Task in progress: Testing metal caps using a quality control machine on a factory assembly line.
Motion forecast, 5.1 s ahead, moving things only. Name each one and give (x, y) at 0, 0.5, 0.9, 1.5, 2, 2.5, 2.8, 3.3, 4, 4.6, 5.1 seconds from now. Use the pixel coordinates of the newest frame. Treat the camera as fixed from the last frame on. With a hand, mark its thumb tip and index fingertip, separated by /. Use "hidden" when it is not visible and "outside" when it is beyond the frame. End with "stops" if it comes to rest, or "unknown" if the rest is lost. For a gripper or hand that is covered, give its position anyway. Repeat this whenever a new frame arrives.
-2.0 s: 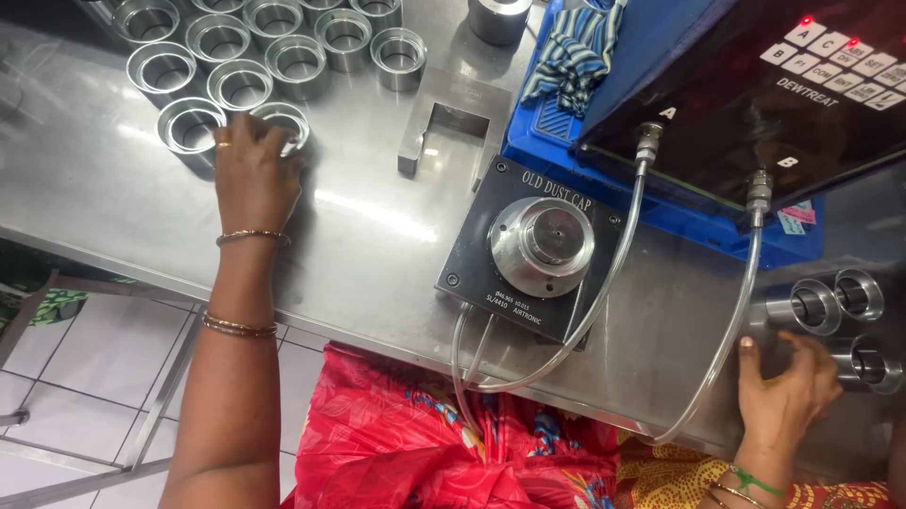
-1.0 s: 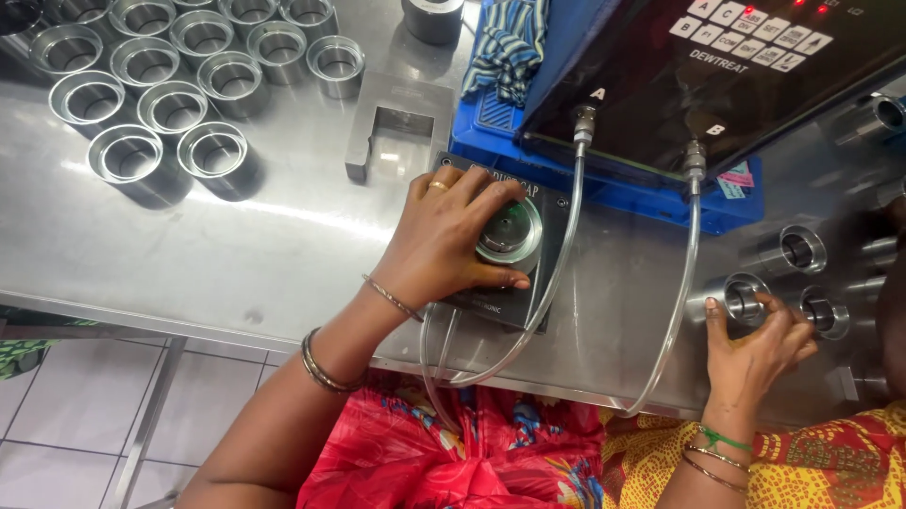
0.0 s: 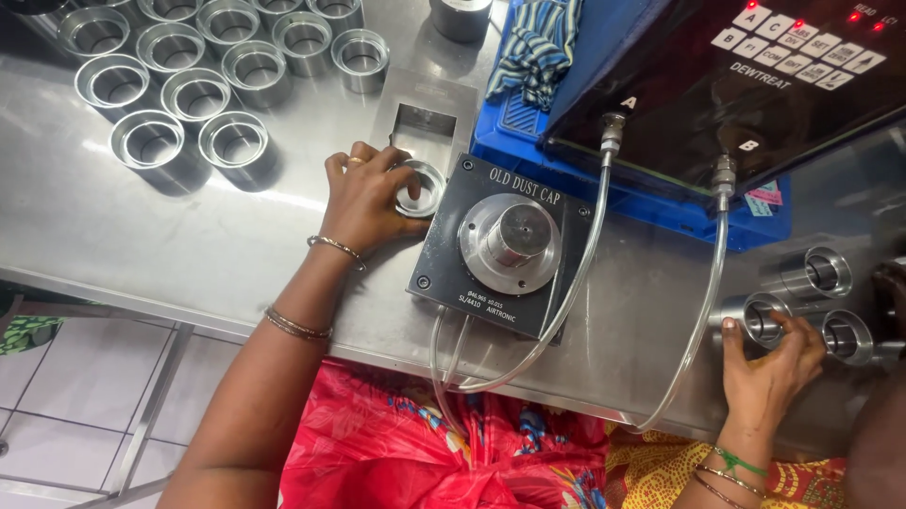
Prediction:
steel cap: (416, 188) (419, 144) (421, 140) (370, 188) (308, 153) (290, 121) stops
steel cap: (757, 320) (759, 320) (755, 317) (778, 334) (543, 233) (518, 237) (531, 236) (545, 239) (561, 228) (404, 210) (420, 160)
steel cap: (839, 336) (839, 336) (839, 336) (839, 336) (839, 336) (839, 336) (839, 336) (836, 336) (716, 340) (707, 337) (707, 338)
left hand: (431, 230)/(414, 198) (423, 192)/(402, 145) (440, 196)/(418, 164) (383, 230)/(361, 201) (324, 196)/(310, 174) (314, 161)/(300, 137) (532, 264)/(509, 190) (555, 299)/(554, 201) (552, 279)/(544, 193) (416, 247)/(397, 203) (425, 201)/(417, 163)
right hand: (725, 329)/(769, 326) (725, 332)/(783, 327) (720, 326)/(788, 320) (759, 350)/(803, 360) (513, 264)/(575, 237) (498, 271)/(551, 222) (719, 263)/(761, 257) (771, 327)/(819, 319) (682, 330)/(712, 320) (676, 329)/(704, 320) (674, 331)/(702, 320)

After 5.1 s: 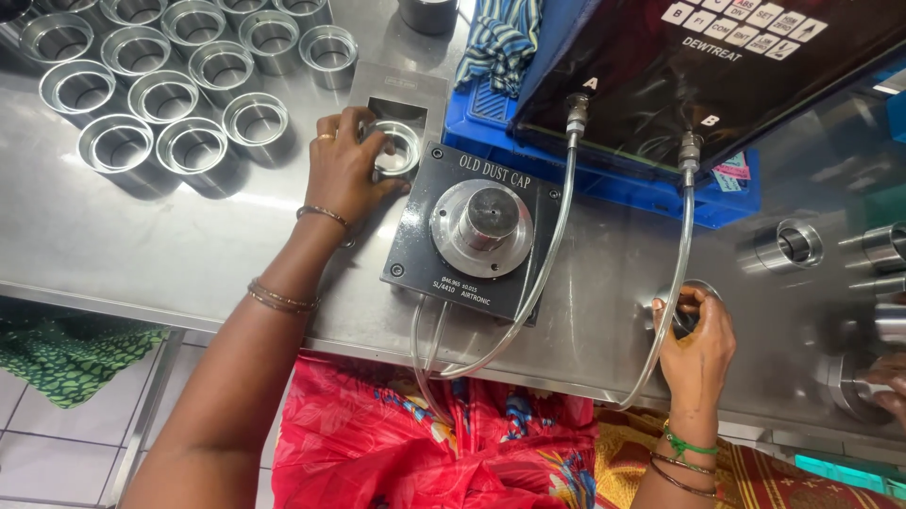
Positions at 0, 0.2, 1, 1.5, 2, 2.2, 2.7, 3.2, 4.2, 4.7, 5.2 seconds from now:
steel cap: (391, 148) (392, 139) (245, 183) (139, 192) (73, 207) stops
blue striped cloth: (500, 44) (500, 44) (500, 44) (500, 44) (500, 44) (517, 25) (463, 90) (454, 170) (505, 122) (524, 190) (519, 266)
left hand: (402, 191)/(390, 154) (404, 182)/(389, 146) (290, 202)/(269, 162) (196, 209)/(169, 182) (445, 99)/(432, 73) (513, 74)/(517, 5) (456, 64)/(460, 35) (473, 248)/(462, 187) (503, 172)/(505, 130) (556, 250)/(550, 201) (495, 329)/(510, 293)
right hand: (654, 305)/(680, 293) (653, 304)/(680, 293) (648, 302)/(677, 295) (648, 303)/(679, 297) (646, 323)/(681, 313) (654, 327)/(685, 319) (658, 321)/(688, 313) (649, 320)/(679, 313) (646, 325)/(673, 313) (647, 323)/(675, 312) (648, 322)/(681, 313)

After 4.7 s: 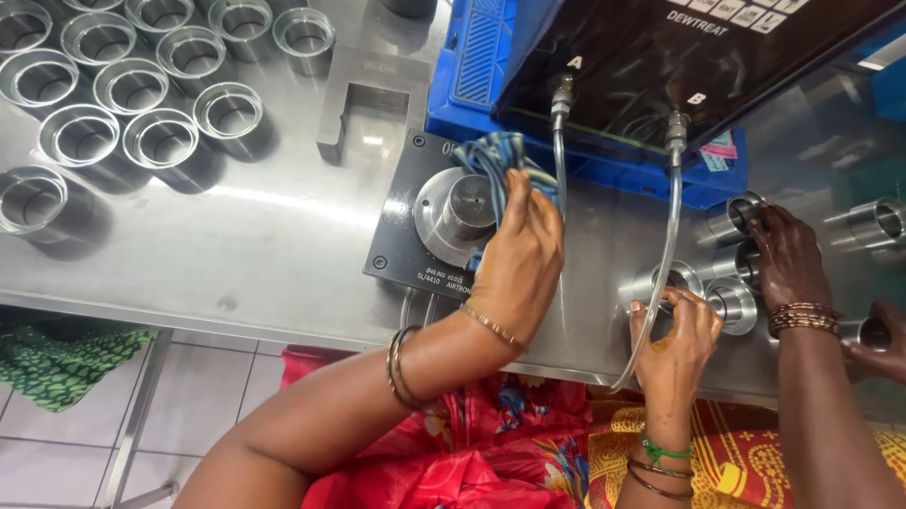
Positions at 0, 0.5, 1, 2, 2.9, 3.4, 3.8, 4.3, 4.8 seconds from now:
steel cap: (667, 288) (669, 287) (670, 289) (668, 289) (666, 286) (670, 289) (673, 294) (642, 317) (715, 315)
blue striped cloth: (507, 173) (501, 251) (312, 175) (414, 161) (357, 135) (399, 57) (481, 57) (475, 44) (482, 39)
left hand: (539, 233)/(532, 183) (476, 315)/(491, 278) (307, 179)/(319, 168) (555, 195)/(511, 202) (488, 108)/(458, 116) outside (506, 30)/outside (437, 58)/(436, 52) (425, 97)/(453, 124)
right hand: (634, 306)/(662, 295) (635, 306)/(668, 296) (634, 306)/(665, 294) (630, 308)/(662, 296) (630, 306)/(660, 297) (632, 309)/(664, 298) (637, 310)/(666, 301) (753, 316)/(733, 278) (760, 306)/(744, 269)

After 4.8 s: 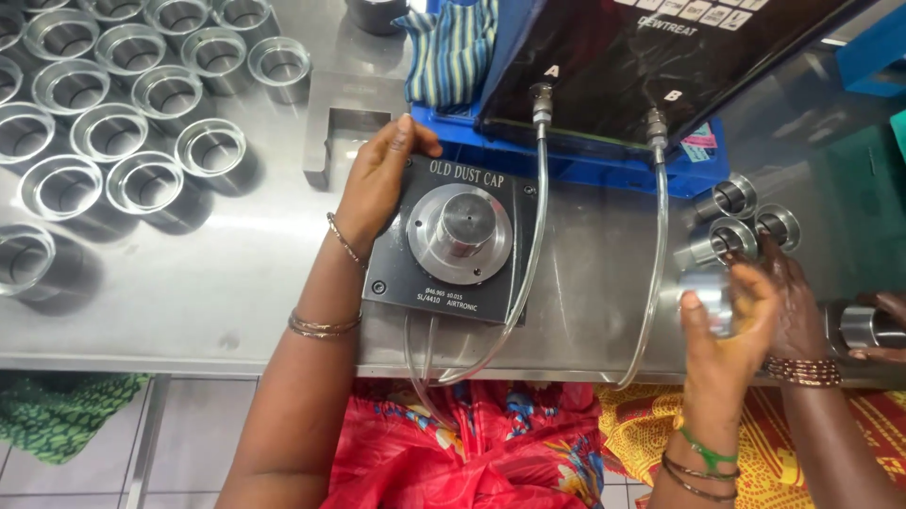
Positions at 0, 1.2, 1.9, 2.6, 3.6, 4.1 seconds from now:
steel cap: (711, 301) (487, 235) (495, 252) (409, 182) (358, 155) (361, 161)
steel cap: hidden (713, 291) (620, 311) (614, 324) (618, 319) (710, 291)
left hand: (405, 121)/(435, 144) (506, 316)/(496, 184) (489, 305)/(486, 212) (444, 237)/(399, 155) (374, 198)/(363, 161) (386, 192)/(363, 174)
right hand: (754, 288)/(734, 254) (681, 283)/(719, 264) (585, 334)/(601, 316) (574, 343)/(600, 331) (577, 327)/(623, 294) (680, 286)/(739, 270)

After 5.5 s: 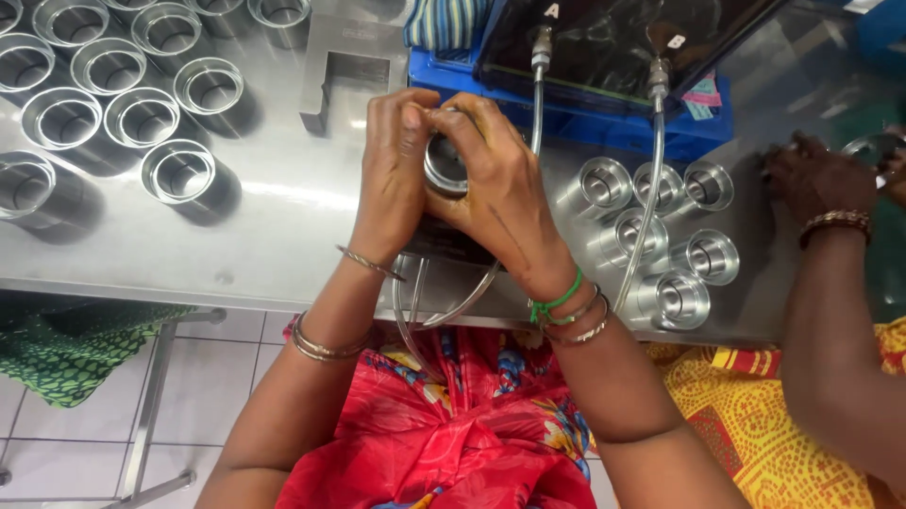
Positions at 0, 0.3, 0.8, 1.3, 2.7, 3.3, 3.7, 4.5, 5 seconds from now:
steel cap: (450, 158) (453, 154) (449, 158) (448, 156) (473, 143) (472, 152) (452, 94) (353, 118) (359, 103)
steel cap: (634, 236) (634, 236) (634, 236) (634, 236) (621, 241) (593, 253) (595, 254) (544, 200) (466, 176)
left hand: (409, 110)/(429, 100) (410, 112)/(429, 106) (407, 118)/(421, 104) (421, 121)/(423, 120) (487, 203)/(469, 113) (493, 222)/(468, 115) (484, 173)/(445, 86) (362, 165)/(336, 133) (357, 155)/(335, 117)
right hand: (414, 178)/(433, 111) (411, 179)/(432, 114) (409, 179)/(427, 115) (410, 178)/(432, 114) (582, 263)/(607, 243) (554, 272)/(602, 218) (557, 271)/(603, 218) (491, 223)/(541, 134) (443, 198)/(486, 109)

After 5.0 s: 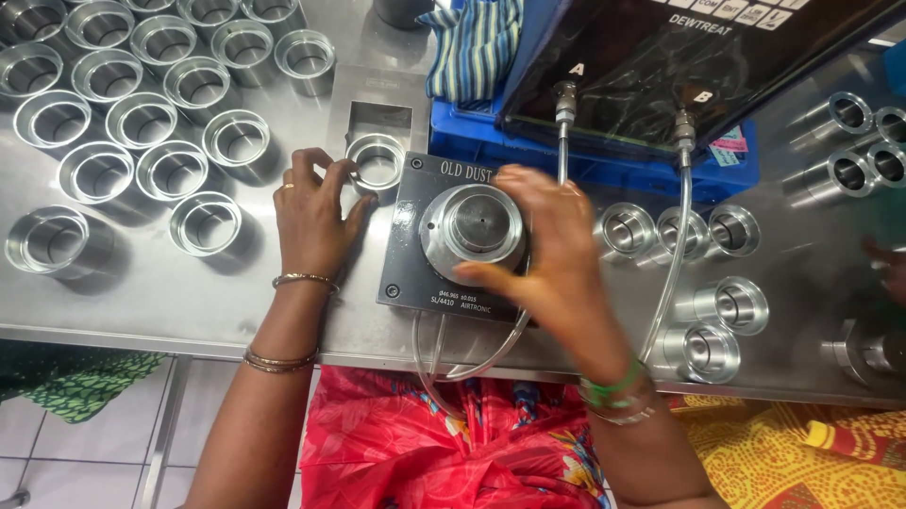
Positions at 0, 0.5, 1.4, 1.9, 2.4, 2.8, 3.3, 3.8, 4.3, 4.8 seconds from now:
steel cap: (207, 226) (207, 226) (154, 224) (122, 231) stops
steel cap: (375, 161) (375, 141) (231, 211) (212, 212) (212, 212) (212, 212) (212, 212) (212, 212) (212, 212) (190, 206)
steel cap: (478, 226) (473, 223) (473, 223) (475, 223) (477, 226) (379, 143) (361, 208) (374, 153) (343, 212) (251, 189)
steel cap: (621, 232) (621, 232) (618, 293) (708, 294) (705, 300) (518, 240) (470, 223) stops
steel cap: (679, 233) (679, 233) (679, 233) (679, 233) (679, 233) (679, 233) (679, 233) (679, 233) (654, 279) (656, 281)
left hand: (371, 203)/(352, 169) (369, 181)/(352, 142) (275, 236)/(221, 228) (513, 277)/(467, 173) (510, 278)/(492, 192) (449, 183)/(387, 123) (397, 232)/(374, 206) (386, 190)/(370, 148) (379, 244)/(344, 209) (289, 222)/(239, 203)
right hand: (456, 264)/(501, 180) (614, 272)/(632, 243) (578, 316)/(623, 278) (658, 302)/(716, 298) (659, 308)/(721, 296) (791, 283)/(809, 232) (773, 277)/(782, 238) (658, 273)/(679, 251) (625, 301)/(655, 300) (622, 302)/(651, 297)

